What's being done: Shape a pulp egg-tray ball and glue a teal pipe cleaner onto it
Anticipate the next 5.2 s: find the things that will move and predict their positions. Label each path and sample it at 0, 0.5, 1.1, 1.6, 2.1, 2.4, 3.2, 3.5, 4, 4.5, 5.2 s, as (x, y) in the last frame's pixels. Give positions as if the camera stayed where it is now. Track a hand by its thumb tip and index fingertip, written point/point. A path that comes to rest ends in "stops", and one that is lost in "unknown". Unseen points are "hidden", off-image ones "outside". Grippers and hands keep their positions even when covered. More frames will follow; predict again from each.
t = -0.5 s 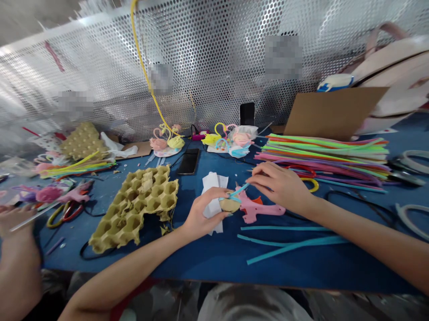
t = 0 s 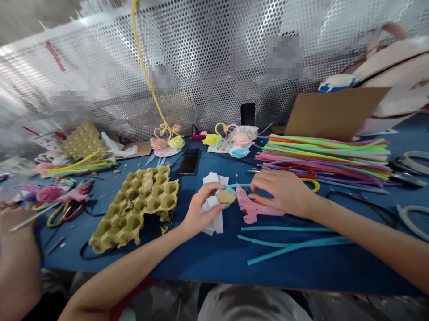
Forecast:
teal pipe cleaner: (237, 185) (235, 181) (236, 178) (235, 184) (233, 189) (232, 192) (232, 193) (231, 193) (230, 190) (229, 189) (228, 186)
pink hot glue gun: (255, 208) (261, 200) (268, 189) (272, 185) (273, 187) (272, 188) (273, 188) (275, 187) stops
left hand: (225, 204)/(222, 189) (222, 198)/(219, 183) (220, 196)/(218, 182) (224, 203)/(221, 187) (226, 207)/(224, 192) (226, 210)/(223, 193) (225, 210)/(223, 195) (224, 211)/(221, 194) (224, 209)/(219, 192) (223, 208)/(217, 191) (221, 207)/(213, 188)

